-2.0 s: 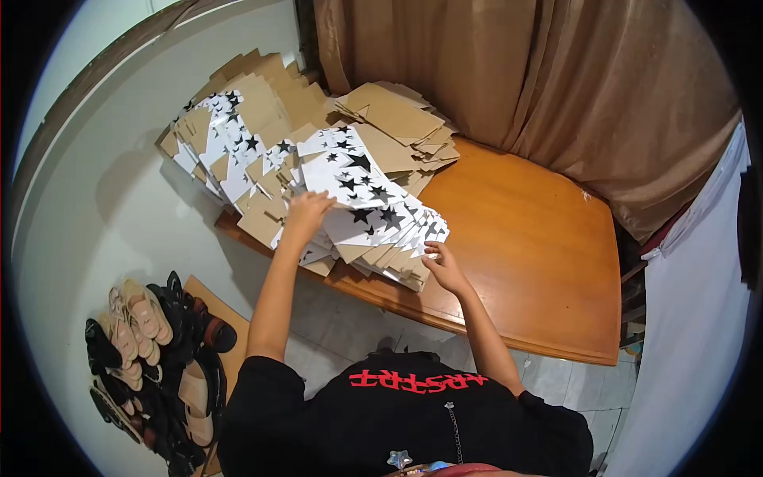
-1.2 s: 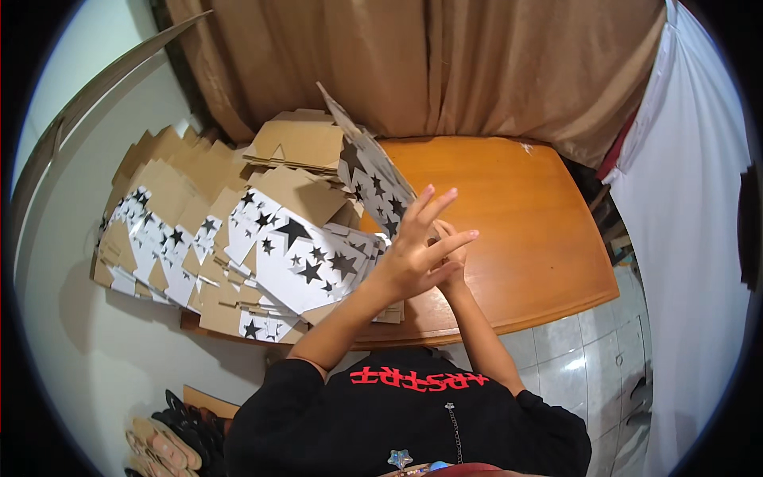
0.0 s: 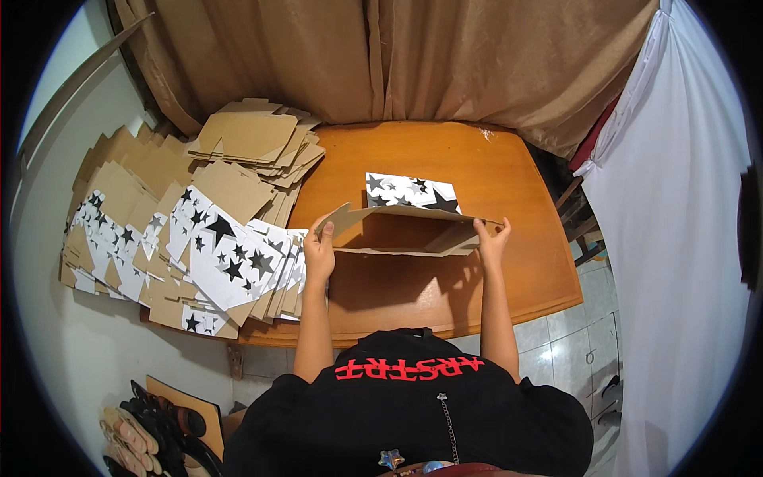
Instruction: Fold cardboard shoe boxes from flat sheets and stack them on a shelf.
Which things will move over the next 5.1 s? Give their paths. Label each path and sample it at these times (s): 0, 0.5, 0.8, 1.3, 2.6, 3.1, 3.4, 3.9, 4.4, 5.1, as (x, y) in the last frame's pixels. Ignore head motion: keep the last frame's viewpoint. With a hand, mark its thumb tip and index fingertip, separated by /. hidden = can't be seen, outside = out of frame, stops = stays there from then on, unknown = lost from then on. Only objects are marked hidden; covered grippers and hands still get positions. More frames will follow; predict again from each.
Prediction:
white star-patterned cardboard shoe box: (408, 227) (400, 229) (406, 234) (412, 235) (409, 242) (404, 238) (402, 240) (398, 238) (403, 242) (403, 242)
left hand: (331, 222)/(335, 217) (307, 238)/(312, 237) (319, 239)/(317, 240) (346, 237)/(334, 243) (376, 288)/(349, 228) (354, 254)/(349, 221) (348, 254)/(347, 221) (350, 258)/(343, 225) (356, 264)/(346, 228) (361, 267)/(348, 230)
right hand: (478, 222)/(507, 218) (479, 236)/(506, 216) (487, 244)/(499, 230) (460, 242)/(476, 240) (467, 238)/(472, 230) (469, 233)/(470, 214) (466, 238)/(463, 218) (463, 237)/(461, 220) (462, 237)/(464, 233) (459, 238)/(469, 219)

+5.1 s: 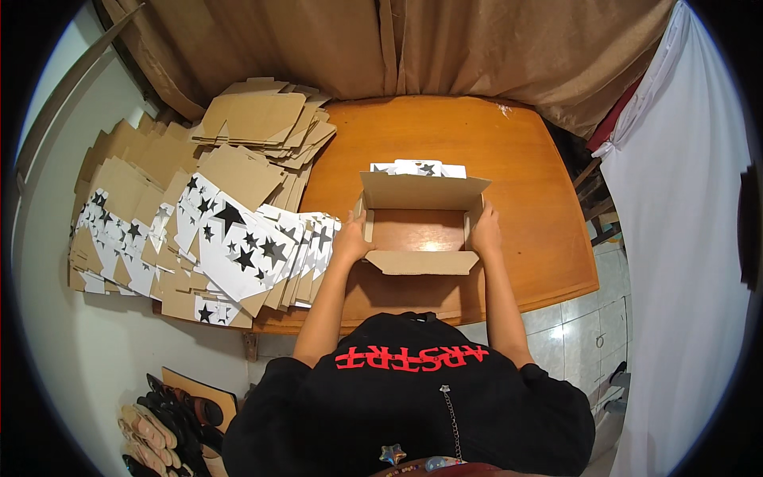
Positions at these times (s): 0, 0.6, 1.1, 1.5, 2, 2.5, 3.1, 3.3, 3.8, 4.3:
left hand: (376, 250)/(362, 211) (396, 260)/(358, 211) (403, 264)/(383, 208) (421, 271)/(404, 215) unknown
right hand: (477, 220)/(487, 201) (476, 219)/(477, 197) (469, 233)/(479, 205) (517, 228)/(518, 227) (469, 221)/(489, 200) (453, 230)/(476, 200) (445, 233)/(477, 199) stops

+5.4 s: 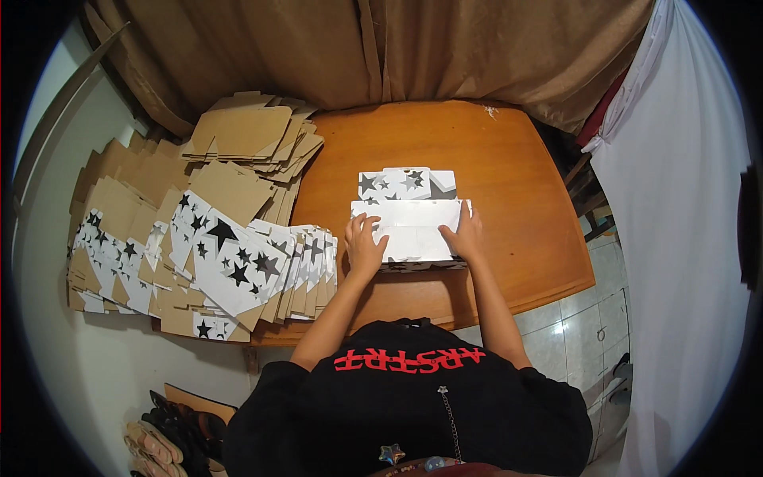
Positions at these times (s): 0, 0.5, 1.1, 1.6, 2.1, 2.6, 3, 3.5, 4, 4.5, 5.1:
white star-patterned cardboard shoe box: (411, 231) (411, 231) (413, 231) (411, 231) (415, 229) (393, 180) (419, 206) (429, 213) stops
left hand: (386, 239)/(378, 221) (387, 243)/(377, 223) (377, 271)/(355, 231) (378, 269)/(353, 232) (367, 262)/(351, 229) (344, 223)/(336, 221) (365, 228)/(355, 222) (381, 236)/(371, 227) (383, 233)/(374, 226) (402, 254)/(395, 246) (417, 272)/(421, 254)
right hand: (442, 228)/(468, 202) (441, 232)/(466, 204) (397, 236)/(396, 202) (390, 239)/(386, 202) (384, 264)/(348, 208) (407, 225)/(455, 155) (462, 240)/(488, 206) (499, 217)/(488, 213) (513, 182)/(501, 176) (468, 243)/(473, 233) (454, 248)/(457, 232)

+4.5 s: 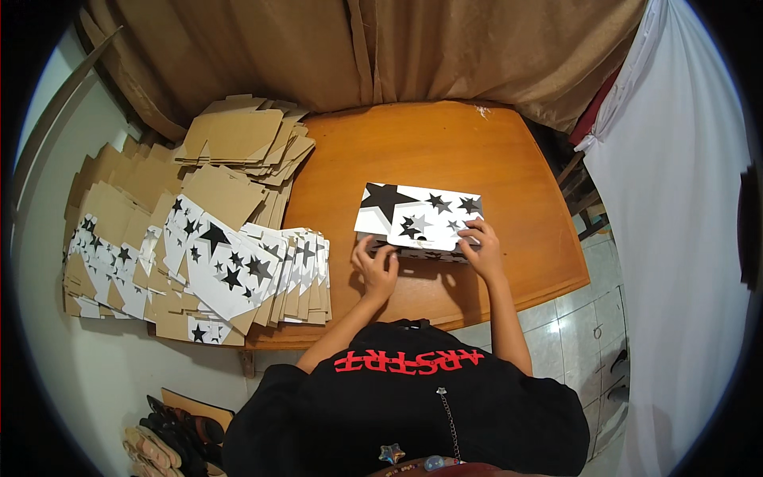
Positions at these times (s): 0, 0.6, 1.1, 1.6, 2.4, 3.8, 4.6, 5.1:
white star-patterned cardboard shoe box: (420, 218) (420, 218) (420, 216) (420, 215) (422, 215) (396, 277) hidden hidden
left hand: (393, 256)/(386, 249) (408, 274)/(411, 256) (407, 281)/(411, 253) (409, 266)/(410, 249) (414, 245)/(413, 239) (403, 324)/(375, 302) unknown
right hand: (459, 244)/(463, 234) (444, 249)/(447, 233) (446, 247)/(446, 235) (438, 250)/(443, 237) (424, 245)/(429, 241) (431, 317)/(438, 290) unknown

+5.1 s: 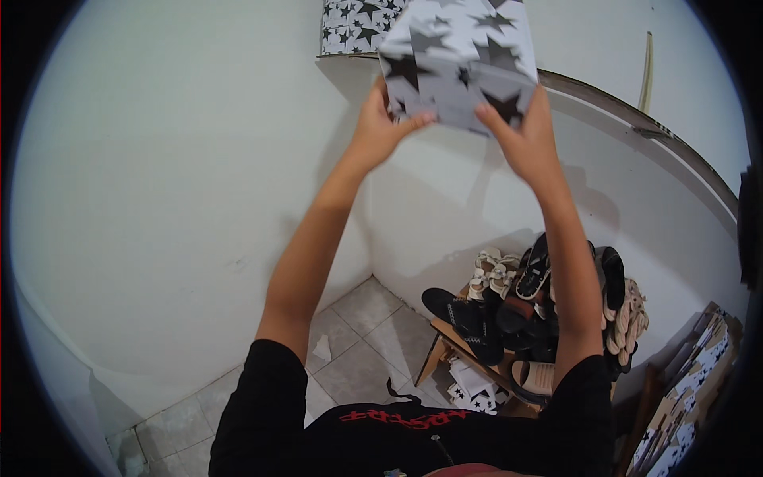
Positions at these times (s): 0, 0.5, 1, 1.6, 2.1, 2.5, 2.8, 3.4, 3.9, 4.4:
white star-patterned cardboard shoe box: (459, 62) (379, 26) (378, 33) (380, 35) (402, 39) (402, 39) hidden hidden hidden hidden
left hand: (435, 124)/(411, 73) (365, 43)/(361, 36) (366, 49)/(355, 40) (371, 49)/(353, 34) (389, 33)/(378, 24) (484, 162)/(504, 145) (591, 437)/(609, 421) outside unknown
right hand: (479, 115)/(526, 68) (392, 41)/(427, 14) (391, 48)/(413, 29) (388, 48)/(410, 37) (407, 68)/(421, 43) (500, 291)/(533, 271) (545, 451)/(559, 452) outside unknown

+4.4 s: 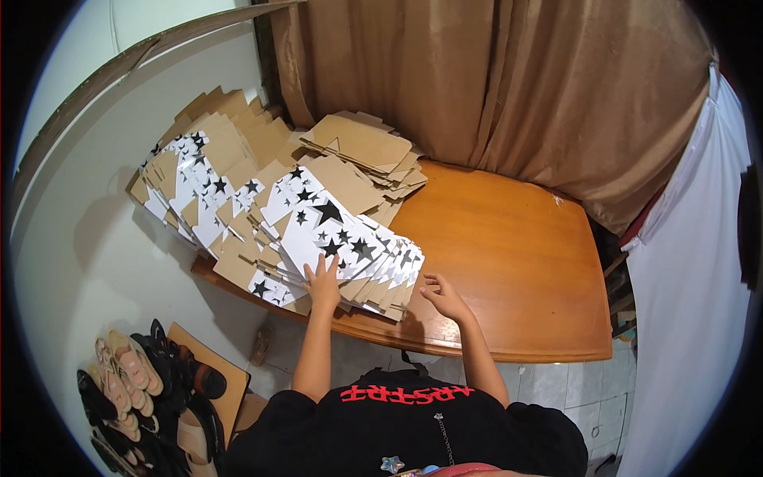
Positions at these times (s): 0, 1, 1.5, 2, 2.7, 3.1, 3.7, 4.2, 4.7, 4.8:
white star-patterned cardboard shoe box: (324, 222) (423, 194) (478, 219) (497, 211) (483, 249) (484, 252) (490, 249) (477, 254) (482, 261) (480, 263)
left hand: (332, 287)/(336, 260) (402, 236)/(405, 232) (437, 233)/(444, 235) (447, 237)/(451, 236) (430, 255)/(429, 270) (432, 259)/(433, 268) (439, 257)/(439, 257) (404, 252)/(390, 249) (435, 256)/(413, 252) (436, 262)/(413, 258)
right hand: (420, 290)/(425, 279) (462, 245)/(459, 233) (475, 268)/(490, 257) (552, 245)/(548, 243) (528, 248)/(542, 254) (519, 246)/(535, 249) (531, 249)/(539, 246) (537, 271)/(537, 260) (522, 266)/(524, 272) (525, 266)/(527, 272)

